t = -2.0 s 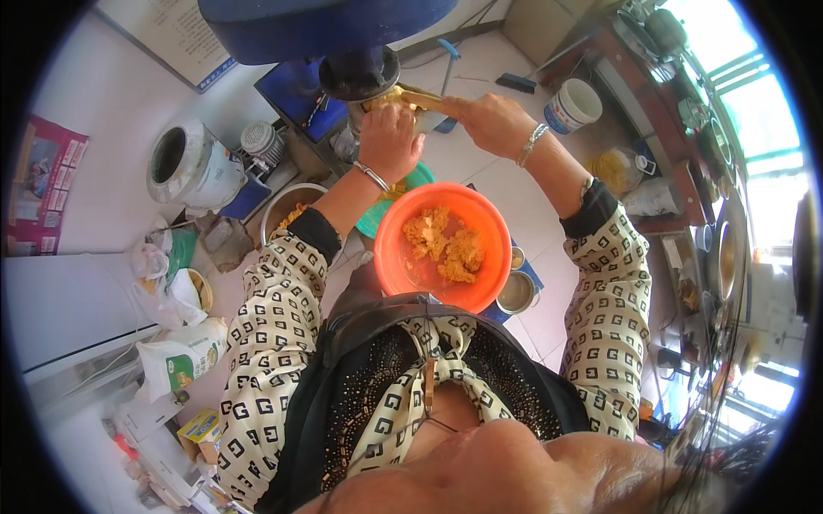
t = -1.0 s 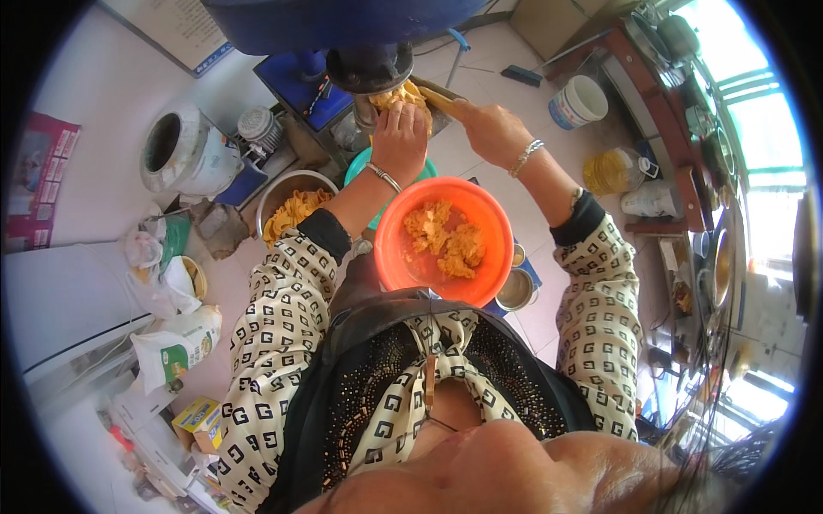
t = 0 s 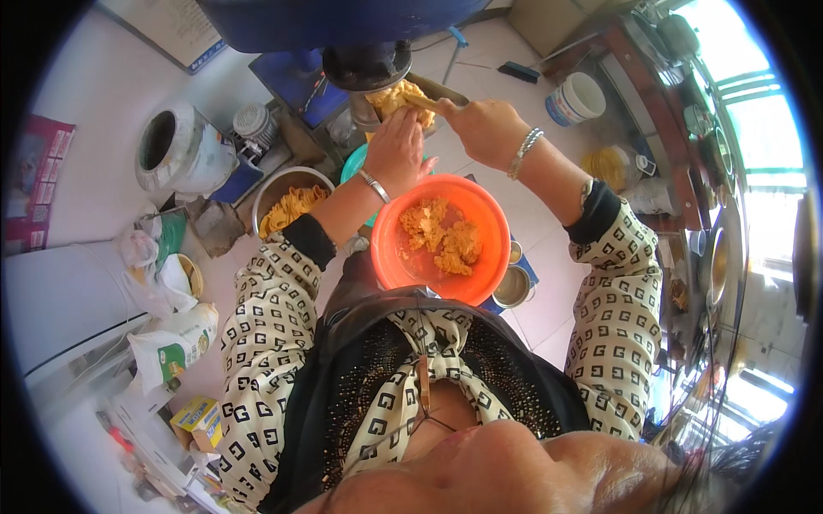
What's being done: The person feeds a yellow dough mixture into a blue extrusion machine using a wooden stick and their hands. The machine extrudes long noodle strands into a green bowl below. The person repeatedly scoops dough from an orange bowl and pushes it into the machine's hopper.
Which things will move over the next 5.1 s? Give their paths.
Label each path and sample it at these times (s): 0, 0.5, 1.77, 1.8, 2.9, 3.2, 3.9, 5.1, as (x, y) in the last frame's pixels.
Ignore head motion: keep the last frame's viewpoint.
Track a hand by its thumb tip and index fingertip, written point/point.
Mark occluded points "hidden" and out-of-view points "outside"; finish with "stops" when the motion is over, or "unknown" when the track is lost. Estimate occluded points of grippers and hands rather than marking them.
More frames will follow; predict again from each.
wooden stick: (426, 103) (424, 95) (422, 93) (422, 93) (442, 110) (431, 100) (433, 96) (438, 93)
left hand: (432, 159)/(420, 118) (436, 147)/(425, 117) (430, 143)/(420, 104) (430, 143)/(421, 106) (432, 154)/(424, 112) (435, 145)/(430, 111) (438, 142)/(433, 107) (408, 133)/(398, 98)
right hand: (466, 126)/(454, 106) (465, 118)/(452, 99) (453, 120)/(444, 101) (452, 119)/(443, 100) (479, 139)/(466, 117) (461, 130)/(453, 111) (461, 124)/(454, 107) (472, 123)/(456, 96)

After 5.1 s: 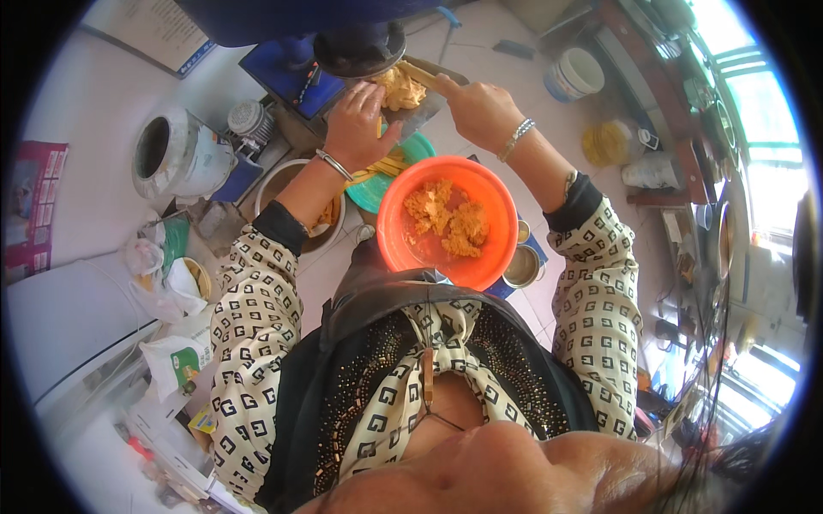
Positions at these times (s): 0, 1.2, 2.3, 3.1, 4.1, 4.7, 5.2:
wooden stick: (423, 77) (436, 99) (423, 80) (421, 90) (421, 79) (420, 84) (427, 81)
left hand: (396, 121)/(382, 86) (414, 126)/(399, 85) (429, 130)/(412, 93) (415, 132)/(389, 91) (422, 130)/(403, 89) (419, 124)/(385, 80) (429, 129)/(401, 93)
right hand: (462, 106)/(443, 79) (480, 122)/(464, 100) (452, 109)/(444, 90) (457, 125)/(451, 102) (448, 106)/(434, 81) (456, 117)/(443, 90) (465, 108)/(449, 87)

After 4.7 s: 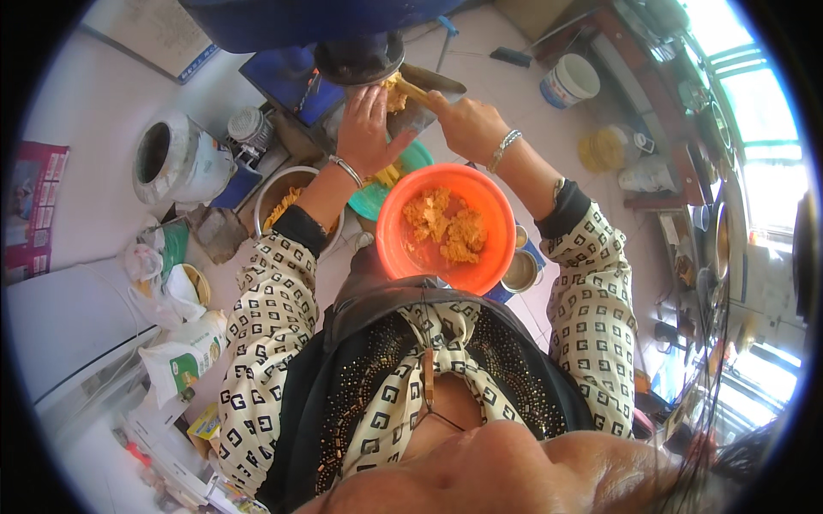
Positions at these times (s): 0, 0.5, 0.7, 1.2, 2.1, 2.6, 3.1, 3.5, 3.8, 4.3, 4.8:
wooden stick: (417, 93) (423, 89) (422, 87) (441, 101) (415, 101) (434, 86) (412, 89) (421, 85) (410, 83) (414, 86) (422, 93)
left hand: (415, 132)/(382, 88) (425, 137)/(397, 102) (431, 142)/(402, 104) (424, 157)/(402, 115) (412, 127)/(379, 90) (423, 132)/(392, 89) (427, 134)/(405, 94) (430, 135)/(404, 93) (429, 132)/(407, 94) (417, 134)/(384, 86) (425, 140)/(401, 96)
right hand: (451, 125)/(438, 98) (461, 115)/(445, 95) (456, 115)/(445, 97) (477, 132)/(459, 103) (448, 136)/(442, 112) (457, 124)/(454, 99) (428, 131)/(431, 92) (450, 120)/(440, 90) (438, 120)/(430, 89) (440, 112)/(429, 96) (462, 127)/(447, 98)

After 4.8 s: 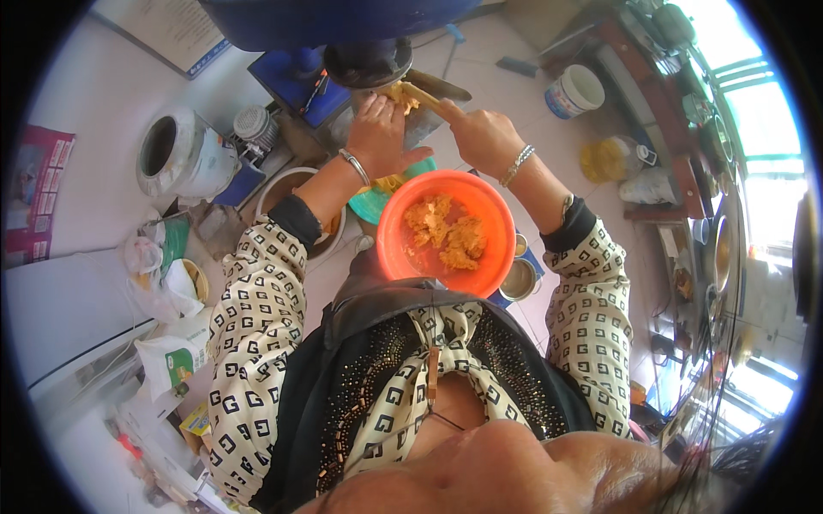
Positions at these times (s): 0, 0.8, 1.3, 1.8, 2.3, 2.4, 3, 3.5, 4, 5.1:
wooden stick: (426, 99) (418, 103) (422, 92) (431, 95) (414, 100) (432, 93) (440, 99) (414, 102) (416, 98) (499, 238)
small yellow dough lump: (401, 98) (395, 95) (394, 91) (390, 92) (389, 97) (391, 97) (391, 92) (398, 92) (394, 90) (245, 18)
left hand: (427, 145)/(404, 101) (432, 158)/(405, 115) (433, 150)/(411, 104) (427, 136)/(402, 99) (429, 157)/(404, 126) (428, 158)/(401, 126) (433, 135)/(401, 106) (421, 140)/(393, 91) (427, 145)/(399, 106) (418, 220)/(411, 193)
right hand: (464, 134)/(451, 105) (455, 139)/(439, 107) (443, 136)/(448, 105) (458, 129)/(451, 105) (450, 132)/(441, 104) (456, 128)/(449, 104) (467, 130)/(460, 114) (447, 137)/(439, 110) (443, 134)/(441, 108) (503, 266)/(506, 261)

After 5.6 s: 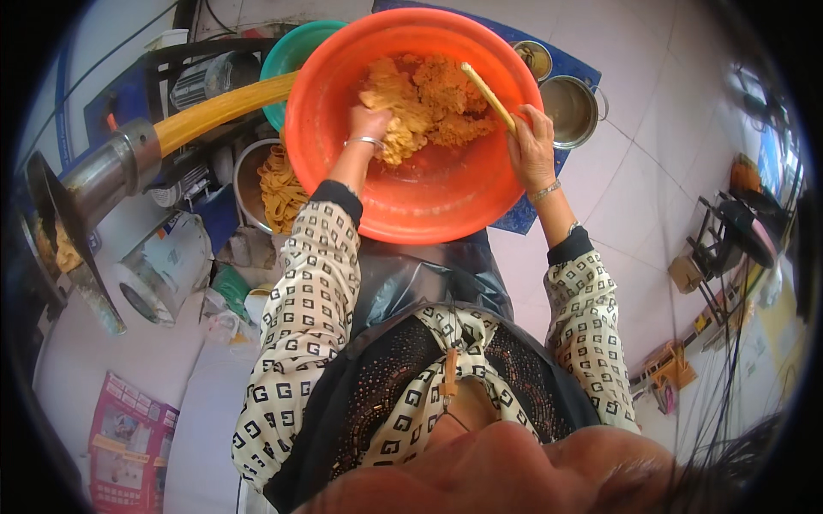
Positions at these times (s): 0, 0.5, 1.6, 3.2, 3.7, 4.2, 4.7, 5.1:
wooden stick: (490, 98) (474, 101) (428, 102) (543, 136) (552, 142) (554, 155) (373, 192) (103, 255)
small yellow dough lump: (64, 248) (64, 248) (64, 248) (64, 248) (64, 248) (64, 248) (64, 248) (97, 232)
large yellow dough lump: (396, 113) (392, 134) (380, 109) (411, 98) (407, 117) (413, 114) (377, 156) (379, 153)
left hand: (393, 111)/(391, 109) (408, 141)/(378, 98) (393, 97)/(348, 112) (410, 78)/(397, 58) (418, 131)/(416, 102) (416, 116)/(415, 99) (360, 142)/(369, 139) (325, 169)/(355, 151)
right hand: (511, 133)/(511, 116) (499, 134)/(498, 119) (419, 137)/(420, 127) (517, 172)/(515, 162) (534, 180)/(533, 171) (528, 195)/(527, 186) (422, 238)/(405, 205) (155, 260)/(112, 243)

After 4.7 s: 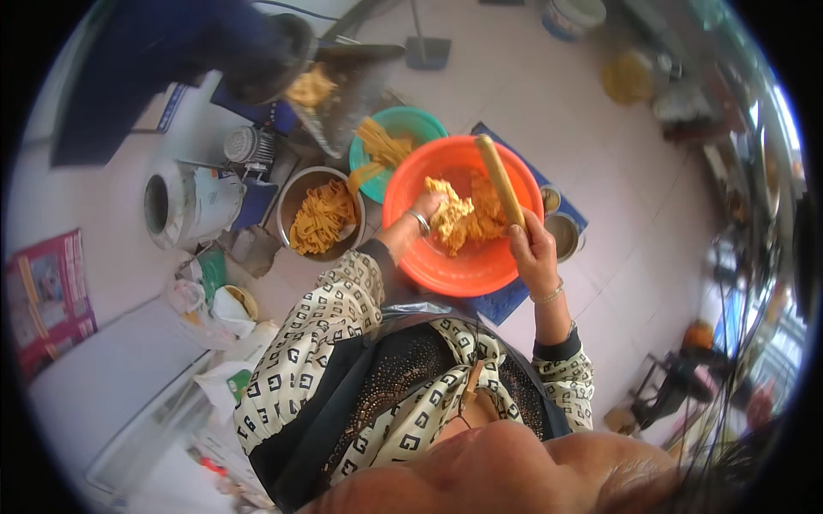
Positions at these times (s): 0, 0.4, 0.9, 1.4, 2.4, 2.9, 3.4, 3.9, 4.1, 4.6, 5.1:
wooden stick: (502, 184) (348, 80) (372, 71) (392, 78) (397, 70) (400, 67) (393, 68) (394, 72) (388, 67) (393, 60) (500, 26)
small yellow dough lump: (310, 87) (320, 72) (352, 67) (363, 66) (379, 60) hidden hidden hidden hidden hidden hidden
large yellow dough lump: (447, 208) (470, 193) (477, 195) (478, 181) (498, 178) (497, 181) (498, 176) (493, 173) (497, 174) (505, 177) (423, 65)
left hand: (448, 189)/(453, 191) (446, 178)/(464, 181) (468, 173)/(468, 164) (463, 162)/(478, 161) (485, 155)/(498, 160) (490, 162)/(501, 163) (489, 161)/(503, 156) (475, 151)/(499, 155) (490, 162)/(505, 163) (491, 160)/(508, 161) (415, 49)/(413, 44)
right hand: (514, 218)/(512, 199) (411, 113)/(378, 82) (427, 99)/(394, 71) (443, 105)/(416, 79) (448, 94)/(422, 71) (442, 91)/(418, 66) (438, 91)/(414, 69) (443, 92)/(414, 69) (439, 92)/(410, 67) (437, 80)/(409, 58) (537, 53)/(520, 30)

